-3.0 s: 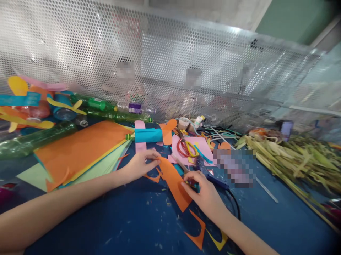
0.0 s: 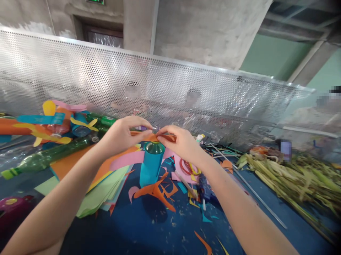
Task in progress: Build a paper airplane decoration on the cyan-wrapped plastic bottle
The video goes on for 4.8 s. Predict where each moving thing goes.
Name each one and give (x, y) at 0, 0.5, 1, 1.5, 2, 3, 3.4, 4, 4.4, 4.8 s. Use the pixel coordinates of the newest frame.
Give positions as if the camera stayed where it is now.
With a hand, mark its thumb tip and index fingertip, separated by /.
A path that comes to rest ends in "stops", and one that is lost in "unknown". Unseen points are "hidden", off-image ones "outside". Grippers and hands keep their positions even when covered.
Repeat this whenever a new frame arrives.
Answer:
orange paper strip: (153, 135) (157, 138) (157, 139) (157, 139) (156, 139) (156, 139) (156, 139) (156, 137) (189, 136) (197, 166)
cyan-wrapped bottle airplane: (152, 164) (152, 166) (152, 168) (152, 167) (152, 169) (152, 169) (152, 169) (150, 168) (148, 150) (149, 138)
left hand: (150, 131)/(153, 130) (155, 139)/(154, 139) (153, 142)/(152, 140) (154, 142)/(153, 140) (154, 143)/(151, 140) (152, 144)/(153, 141) (152, 144)/(153, 142) (156, 151)/(146, 126) (149, 128)/(146, 115) (136, 135)/(132, 138)
right hand: (161, 138)/(157, 137) (162, 139)/(160, 138) (162, 143)/(161, 143) (162, 142)/(162, 137) (163, 143)/(160, 140) (160, 144)/(159, 140) (162, 145)/(159, 138) (171, 136)/(164, 133) (193, 139)/(193, 136) (197, 166)/(194, 165)

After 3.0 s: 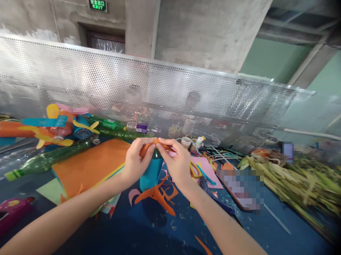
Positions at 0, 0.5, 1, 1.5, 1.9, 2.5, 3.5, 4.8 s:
orange paper strip: (156, 142) (156, 141) (156, 140) (189, 138) (197, 169) (173, 220) (175, 222) (175, 217)
cyan-wrapped bottle airplane: (152, 171) (152, 171) (150, 170) (148, 152) (150, 140) (158, 152) stops
beige pen: (188, 189) (188, 189) (188, 189) (188, 189) (188, 189) (188, 189) (192, 195) (204, 216)
left hand: (152, 147)/(153, 143) (152, 146)/(153, 144) (156, 153)/(146, 129) (149, 130)/(146, 118) (136, 138)/(133, 140) (143, 154)/(144, 150) outside/(184, 231) (172, 243)/(172, 215)
right hand: (160, 146)/(159, 142) (161, 147)/(158, 140) (170, 139)/(164, 135) (193, 141)/(192, 139) (197, 168)/(194, 168) (182, 208)/(184, 216) (185, 194)/(184, 190) (198, 205)/(195, 213)

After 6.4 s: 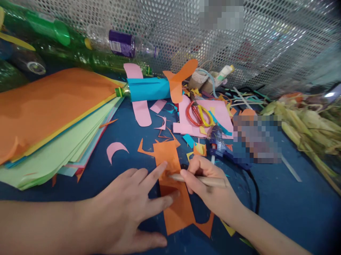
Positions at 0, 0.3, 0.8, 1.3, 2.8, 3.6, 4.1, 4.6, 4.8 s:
orange paper strip: (173, 187) (173, 187) (173, 186) (173, 187) (179, 189) (178, 194) stops
beige pen: (199, 180) (198, 181) (205, 179) (208, 174) (205, 176) (203, 178) (201, 176) (201, 171) (203, 169)
left hand: (161, 241)/(174, 198) (162, 241)/(175, 197) (162, 243)/(175, 197) (161, 242)/(177, 196) outside/(181, 209) outside/(180, 209) (157, 254)/(182, 206) stops
right hand: (182, 171)/(194, 181) (182, 172)/(194, 183) (189, 168)/(203, 180) (192, 161)/(206, 174) (189, 166)/(202, 178) (188, 169)/(205, 182) (184, 168)/(198, 180) (185, 161)/(193, 170) (187, 159)/(195, 167)

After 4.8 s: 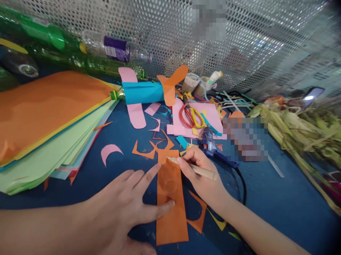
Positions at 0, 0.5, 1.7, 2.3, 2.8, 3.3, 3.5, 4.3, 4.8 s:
orange paper strip: (170, 195) (171, 194) (171, 194) (169, 174) stops
beige pen: (193, 168) (198, 167) (202, 173) (204, 171) (196, 176) (194, 176) (194, 176) (193, 186) (194, 192)
left hand: (148, 253)/(174, 205) (148, 254)/(175, 204) outside/(174, 205) (153, 228)/(172, 190) (155, 238)/(164, 200) (155, 236)/(163, 200) (155, 237)/(163, 198) (155, 241)/(162, 200) (154, 239)/(160, 201)
right hand: (179, 159)/(187, 167) (185, 157)/(194, 166) (188, 166)/(202, 174) (190, 158)/(193, 168) (180, 167)/(193, 177) (179, 167)/(192, 177) (179, 167)/(192, 177) (176, 183)/(189, 189) (179, 191)/(192, 195)

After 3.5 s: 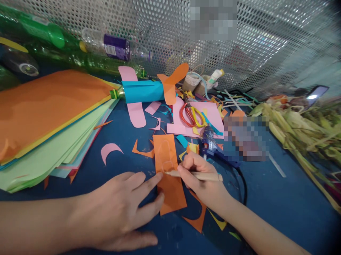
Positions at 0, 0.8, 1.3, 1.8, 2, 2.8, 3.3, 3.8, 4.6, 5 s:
beige pen: (194, 176) (193, 185) (194, 191) (204, 179) (203, 169) (203, 171) (203, 178) (201, 187) (200, 186) (211, 172)
left hand: (155, 235)/(162, 197) (154, 240)/(162, 199) (154, 238)/(160, 200) (155, 240)/(159, 201) (156, 239)/(159, 200) (155, 237)/(160, 201) (153, 232)/(160, 200) (153, 230)/(160, 200) (153, 229)/(161, 199) (149, 218)/(161, 185)
right hand: (179, 166)/(192, 176) (176, 182)/(189, 188) (178, 190)/(192, 194) (186, 173)/(202, 180) (189, 158)/(201, 169) (187, 163)/(201, 171) (189, 174)/(205, 176) (190, 184)/(205, 183) (184, 180)/(200, 183) (202, 155)/(203, 172)

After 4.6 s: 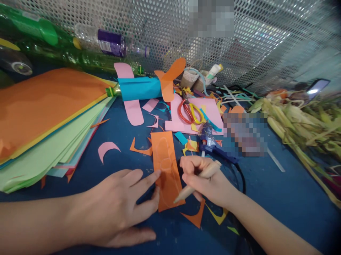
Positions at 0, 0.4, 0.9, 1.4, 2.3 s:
beige pen: (198, 182) (208, 169) (191, 176) (182, 179) (174, 180)
left hand: (150, 226)/(159, 196) (147, 215)/(158, 183) (143, 166)/(153, 157) (145, 173)/(155, 160) (146, 184)/(158, 176)
right hand: (182, 177)/(197, 179) (199, 152)/(200, 168) (186, 168)/(191, 173) (177, 177)/(182, 177) (177, 172)/(174, 179)

